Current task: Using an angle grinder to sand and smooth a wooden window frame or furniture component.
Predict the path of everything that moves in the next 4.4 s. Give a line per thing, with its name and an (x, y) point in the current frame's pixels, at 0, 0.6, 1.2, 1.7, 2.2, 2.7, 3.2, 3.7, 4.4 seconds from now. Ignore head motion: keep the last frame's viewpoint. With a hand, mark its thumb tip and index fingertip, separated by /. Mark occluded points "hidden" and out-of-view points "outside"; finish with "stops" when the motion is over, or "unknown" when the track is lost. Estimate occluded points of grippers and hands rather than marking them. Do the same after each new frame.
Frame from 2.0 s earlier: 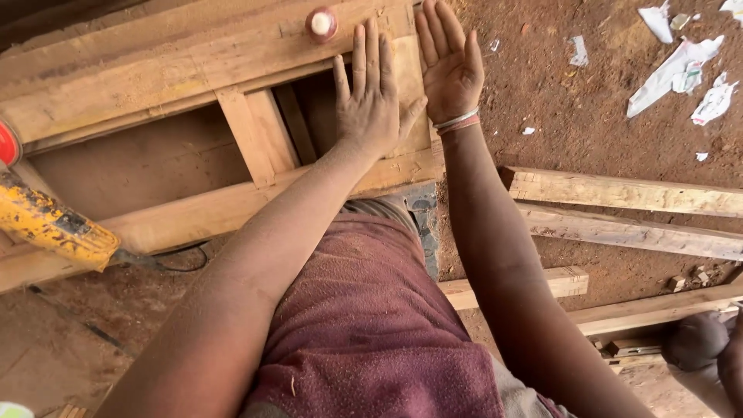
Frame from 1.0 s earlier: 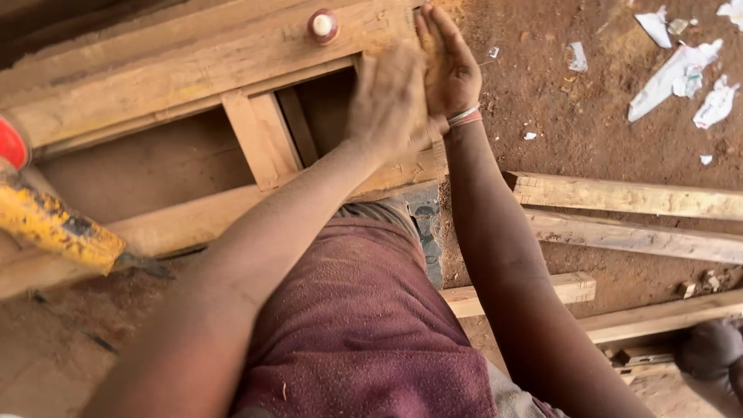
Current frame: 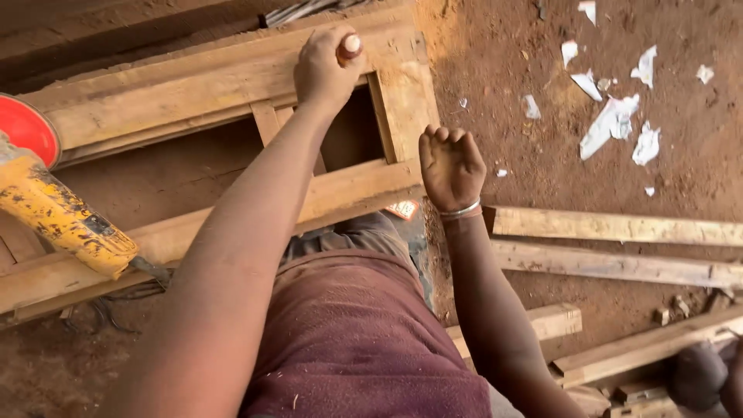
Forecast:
small glue bottle with white nozzle: (349, 48) outside outside outside outside hidden hidden hidden hidden
yellow angle grinder with red disc: (49, 207) (49, 207) (49, 207) (49, 207) (49, 207) (49, 207) (49, 207) (49, 207) (42, 169)
left hand: (358, 52)/(347, 35) (96, 286)/(73, 268) outside outside outside outside outside outside (93, 363)/(86, 338)
right hand: (469, 131)/(457, 137) (120, 98)/(136, 148) outside outside outside unknown

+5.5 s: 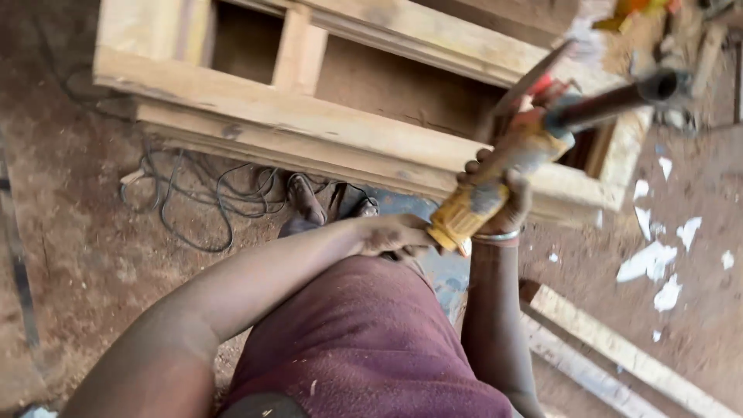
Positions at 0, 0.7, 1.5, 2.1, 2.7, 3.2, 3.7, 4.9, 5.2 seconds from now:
yellow angle grinder with red disc: (513, 160) (385, 182) (206, 147) (166, 134) (303, 184) (451, 227) (572, 246) (231, 115) (378, 171)
left hand: (438, 251)/(440, 261) (338, 200)/(318, 182) (213, 175)/(207, 182) (178, 167)/(175, 169) (279, 188)/(278, 186) (412, 209)/(410, 201) (535, 224)/(534, 214) (202, 128)/(184, 123) (336, 168)/(332, 157)
right hand: (521, 179)/(501, 147) (388, 214)/(404, 168) (256, 155)/(273, 157) (214, 147)/(234, 158) (331, 207)/(334, 205) (457, 243)/(447, 244) (575, 264)/(549, 263) (243, 126)/(267, 132) (378, 190)/(376, 192)

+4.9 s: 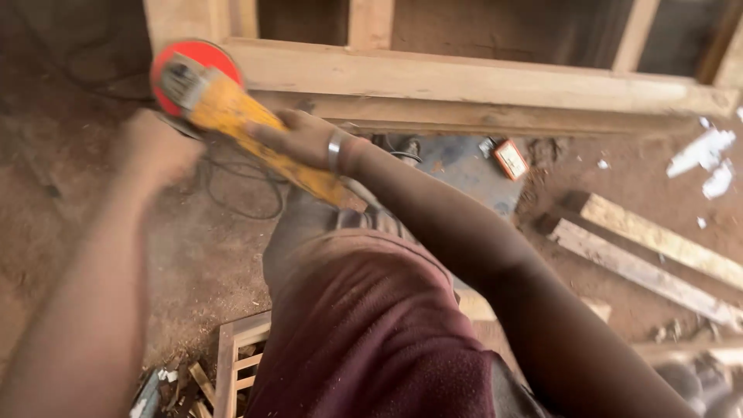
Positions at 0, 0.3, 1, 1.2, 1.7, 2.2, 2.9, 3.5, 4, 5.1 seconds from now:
yellow angle grinder with red disc: (238, 116) (422, 142) (624, 159) (649, 156) (650, 131) (658, 139) (660, 142) (675, 135) (615, 91) (715, 60)
left hand: (213, 139)/(192, 137) (370, 142)/(362, 127) (600, 130)/(590, 123) (625, 129)/(616, 120) (624, 113)/(617, 104) (642, 105)/(636, 96) (645, 114)/(640, 102) (659, 114)/(649, 93) (597, 87)/(578, 67) (674, 41)/(663, 22)
right hand: (256, 128)/(282, 119) (428, 162)/(423, 159) (637, 171)/(609, 172) (664, 166)/(632, 167) (653, 153)/(627, 151) (670, 153)/(642, 148) (669, 159)/(638, 157) (691, 149)/(655, 148) (636, 114)/(601, 111) outside/(707, 73)

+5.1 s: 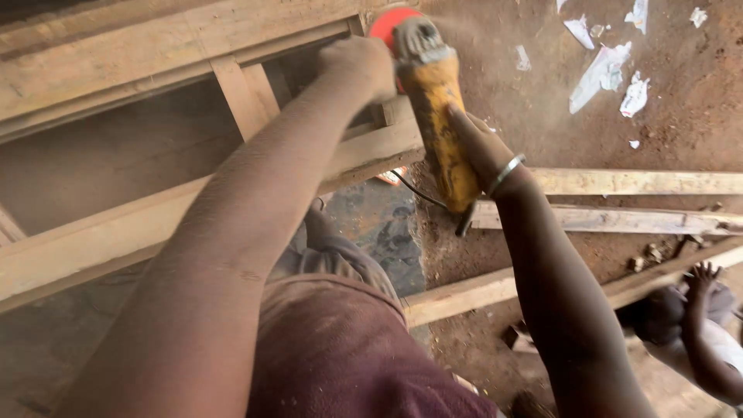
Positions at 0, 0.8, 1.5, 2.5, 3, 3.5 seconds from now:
yellow angle grinder with red disc: (435, 104) (428, 105) (431, 103) (436, 114) (432, 104) (431, 88)
left hand: (385, 95)/(367, 72) (377, 89)/(361, 69) (379, 93)/(358, 73) (383, 103)/(362, 82) (385, 102)/(363, 83) (385, 88)/(358, 59)

